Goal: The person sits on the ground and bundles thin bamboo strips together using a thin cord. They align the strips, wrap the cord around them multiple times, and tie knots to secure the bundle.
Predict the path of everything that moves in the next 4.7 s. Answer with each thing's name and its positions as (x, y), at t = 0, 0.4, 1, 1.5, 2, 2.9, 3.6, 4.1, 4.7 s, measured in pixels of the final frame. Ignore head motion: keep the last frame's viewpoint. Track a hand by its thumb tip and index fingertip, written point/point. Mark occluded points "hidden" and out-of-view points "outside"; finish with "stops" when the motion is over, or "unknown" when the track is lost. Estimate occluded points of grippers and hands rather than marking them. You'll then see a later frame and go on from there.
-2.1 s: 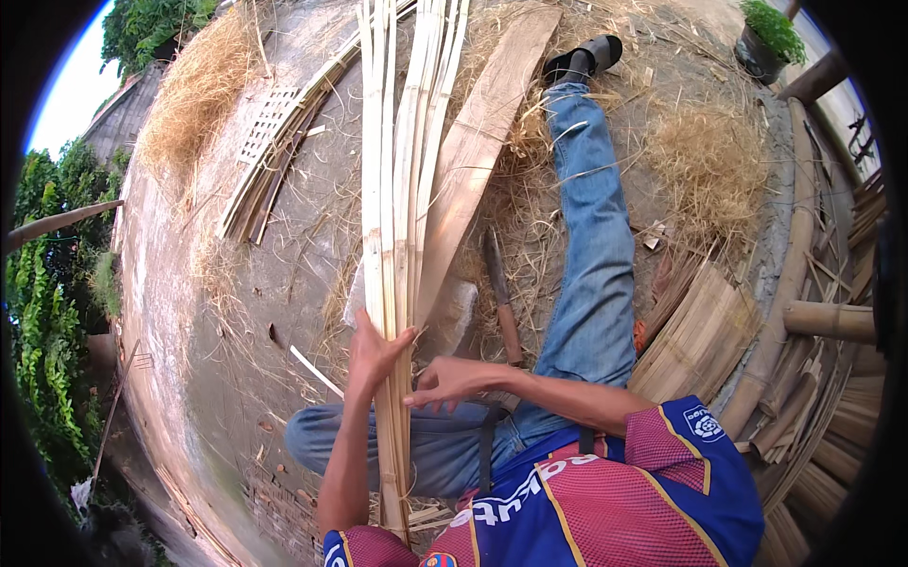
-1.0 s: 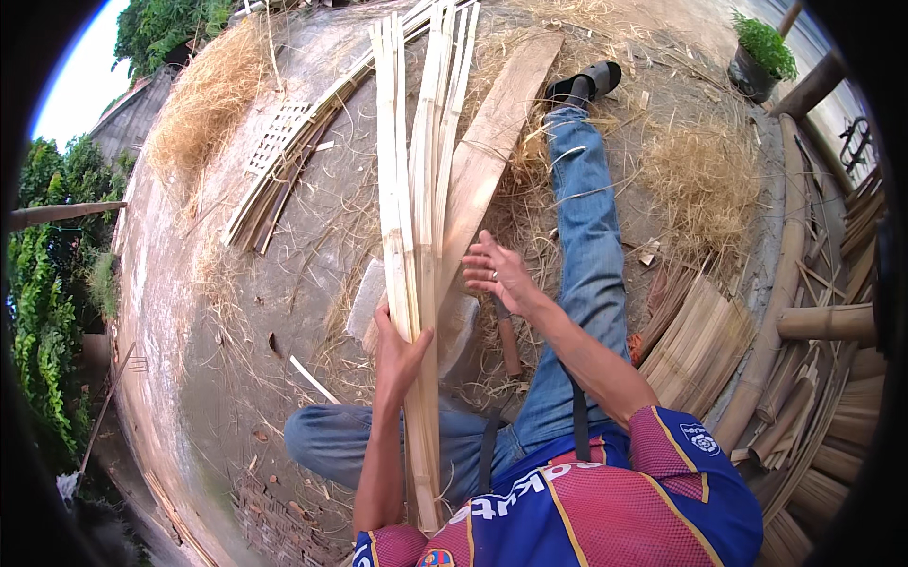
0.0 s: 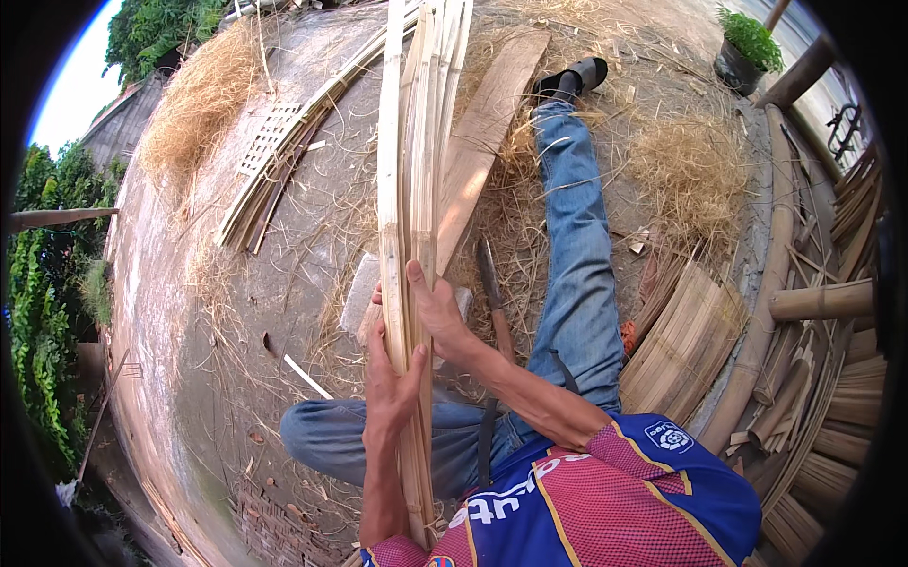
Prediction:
bundle of long bamboo strips: (407, 262) (428, 254) (449, 251) (454, 236) (446, 249) (470, 337) (491, 361) (489, 357) (470, 307)
thin flat bamboo tying cord: hidden hidden hidden hidden hidden hidden hidden (285, 513) (362, 303)
left hand: (423, 350)/(389, 320) (432, 339)/(403, 303) (455, 378)/(400, 315) (435, 367)/(440, 346) (419, 359)/(452, 347) (376, 353)/(390, 323) (404, 512)/(402, 515) (274, 522)/(277, 519) (333, 294)/(324, 272)
right hand: (419, 261)/(390, 280) (440, 250)/(419, 262) (423, 261)/(421, 273) (437, 229)/(435, 237) (440, 215)/(441, 227) (451, 266)/(453, 275) (460, 263)/(464, 269) (460, 266)/(463, 276) (526, 217)/(510, 214)

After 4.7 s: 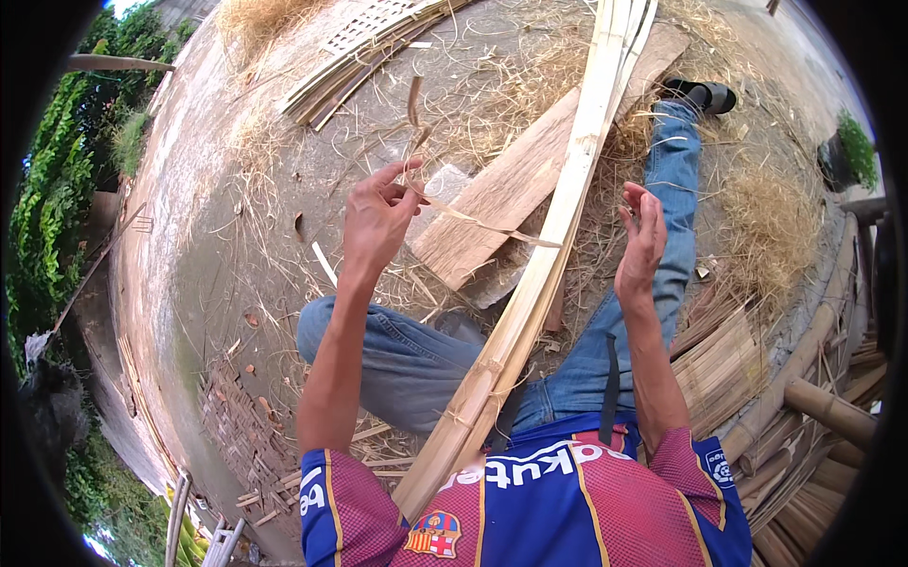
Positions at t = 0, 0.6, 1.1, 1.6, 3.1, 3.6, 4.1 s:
bundle of long bamboo strips: (546, 262) (546, 262) (543, 265) (545, 268) (513, 182) (470, 240) (492, 231)
thin flat bamboo tying cord: (447, 210) (689, 150) (513, 272) (518, 274) (484, 237) (455, 239) (481, 227)
left hand: (420, 188)/(416, 162) (365, 180)/(376, 175) (507, 249)/(525, 270) (507, 247)/(514, 268) (486, 299)/(470, 255) (495, 253)/(473, 237) (497, 246)/(482, 226)
right hand: (648, 197)/(629, 186) (691, 169)/(683, 162) (554, 316)/(548, 306) (578, 307)/(578, 297) (483, 230)/(492, 221) (442, 224)/(467, 216) (516, 217)/(505, 203)

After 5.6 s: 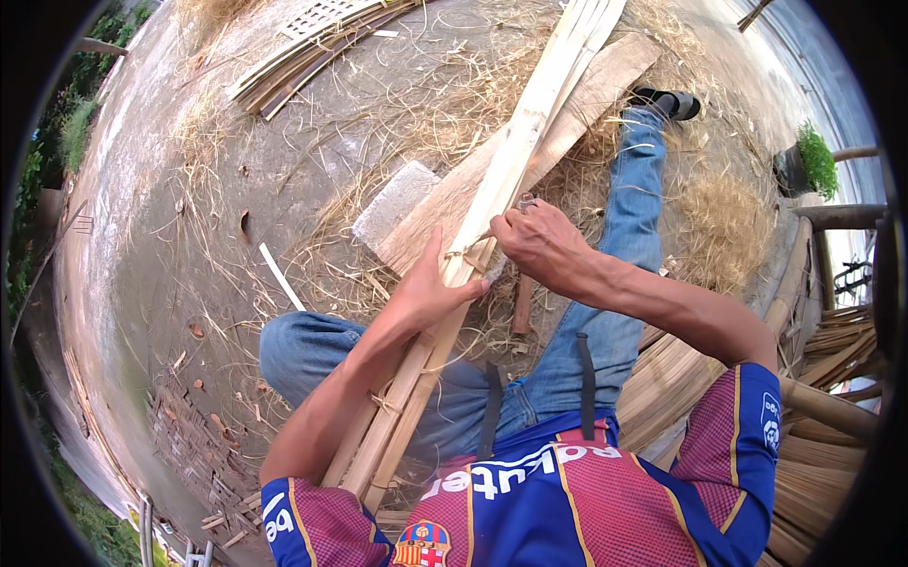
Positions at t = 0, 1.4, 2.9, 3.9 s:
left hand: (484, 284)/(437, 227) (465, 252)/(457, 260) (463, 263)/(469, 243) (471, 263)/(483, 245)
right hand: (501, 241)/(513, 238) (484, 281)/(484, 283) (483, 276)/(487, 267) (477, 285)/(490, 263)

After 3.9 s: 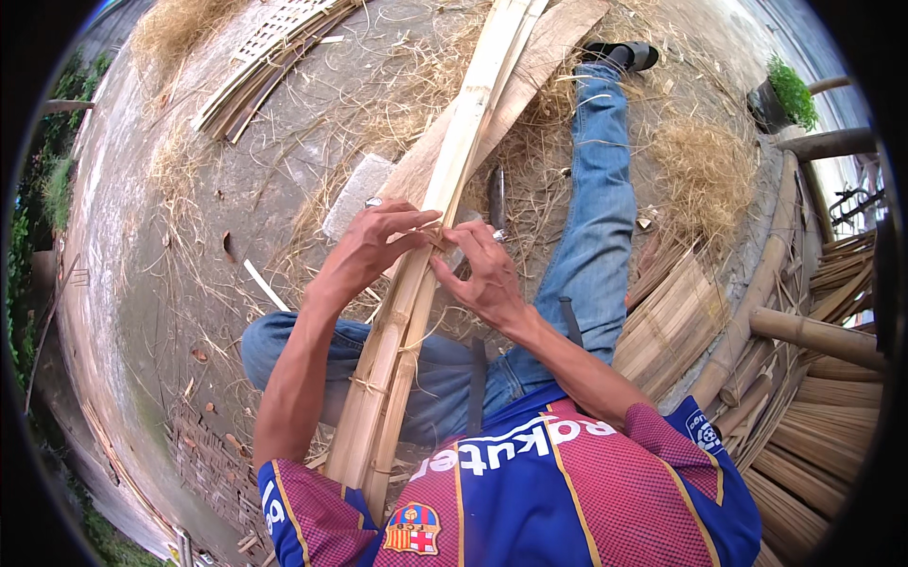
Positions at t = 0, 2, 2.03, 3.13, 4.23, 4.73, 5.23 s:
bundle of long bamboo strips: (438, 220) (438, 235) (438, 233) (438, 228) (426, 220) (368, 312) (360, 319)
thin flat bamboo tying cord: (436, 237) (438, 252) (438, 250) (432, 260) (355, 417) (336, 451) (331, 411)
left hand: (427, 239)/(437, 219) (437, 241)/(437, 242) (436, 239)/(436, 240) (435, 229)/(441, 220) (383, 440)/(358, 403) (362, 464)/(314, 448) (344, 409)/(310, 407)
right hand: (440, 260)/(449, 236) (431, 263)/(450, 271) (432, 262)/(448, 271) (449, 257)/(459, 267) (498, 107)/(450, 122) (446, 91)/(431, 87) (464, 5)/outside

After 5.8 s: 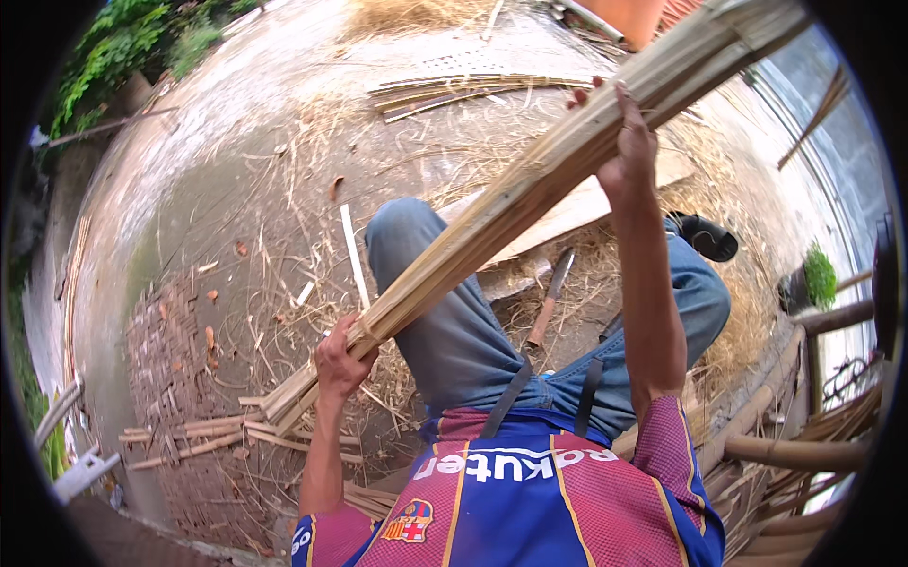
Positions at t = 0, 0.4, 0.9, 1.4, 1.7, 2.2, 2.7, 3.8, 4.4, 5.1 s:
bundle of long bamboo strips: (497, 215) (537, 179) (549, 162) (491, 185) (527, 202) (537, 183) (493, 190) (488, 192) (488, 192) (467, 209)
thin flat bamboo tying cord: (365, 332) (357, 346) (349, 357) (341, 358) (348, 341) (352, 268) (375, 270) (390, 273) stops
wispy bamboo fiber strand: hidden hidden hidden (584, 196) (619, 193) (725, 232) hidden hidden hidden hidden
left hand: (376, 343)/(357, 316) (370, 349)/(343, 331) (366, 358)/(335, 348) (353, 370)/(322, 339) (349, 356)/(336, 325) (339, 298)/(335, 254) (375, 302)/(339, 265) (383, 223)/(382, 226) (411, 247)/(391, 224) (407, 286)/(383, 265)
right hand: (616, 88)/(611, 87) (581, 62)/(567, 63) (572, 75)/(540, 85) (569, 240)/(580, 251) (626, 205)/(620, 211) (782, 244)/(777, 234) (421, 282)/(406, 284) (453, 301)/(453, 299) (427, 267)/(412, 249) (442, 273)/(440, 277)

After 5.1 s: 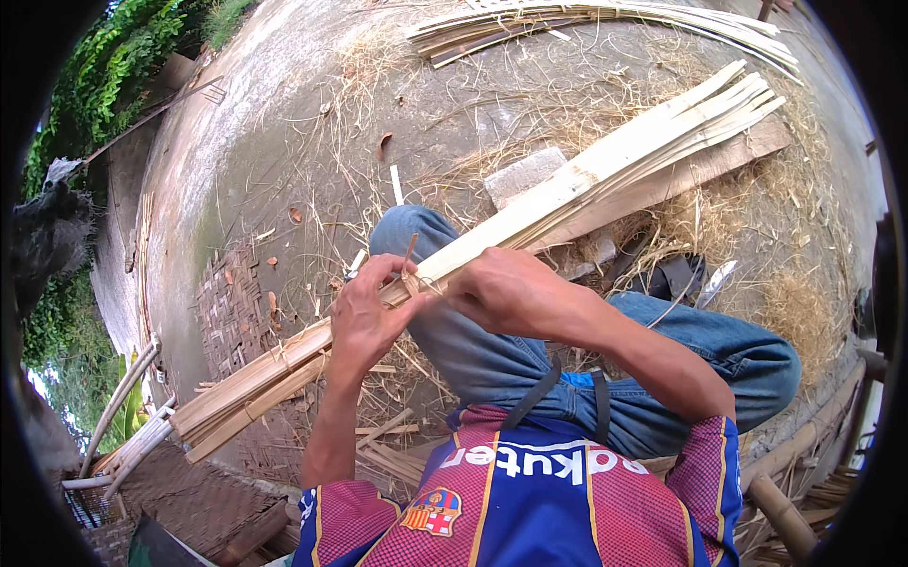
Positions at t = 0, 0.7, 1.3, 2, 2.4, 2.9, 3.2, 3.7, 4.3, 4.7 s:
bundle of long bamboo strips: (475, 247) (477, 245) (481, 247) (488, 246) (502, 243) stops
thin flat bamboo tying cord: (414, 283) (413, 285) (414, 287) (413, 283) (429, 271) (432, 247) (429, 245) (435, 255) stops
left hand: (432, 298)/(408, 273) (429, 299)/(408, 274) (425, 315)/(402, 243) (427, 301)/(407, 252) (452, 284)/(448, 267) (430, 256)/(422, 245) (429, 253)/(421, 240) (440, 260)/(435, 253) (428, 253)/(423, 244) (437, 263)/(433, 247)
right hand: (467, 290)/(468, 290) (449, 262)/(467, 259) (461, 294)/(473, 286) (441, 262)/(441, 252) (477, 268)/(460, 269) (543, 237)/(541, 213) (546, 224)/(544, 211) (478, 273)/(459, 249) (456, 244)/(457, 241) (451, 248)/(442, 251)

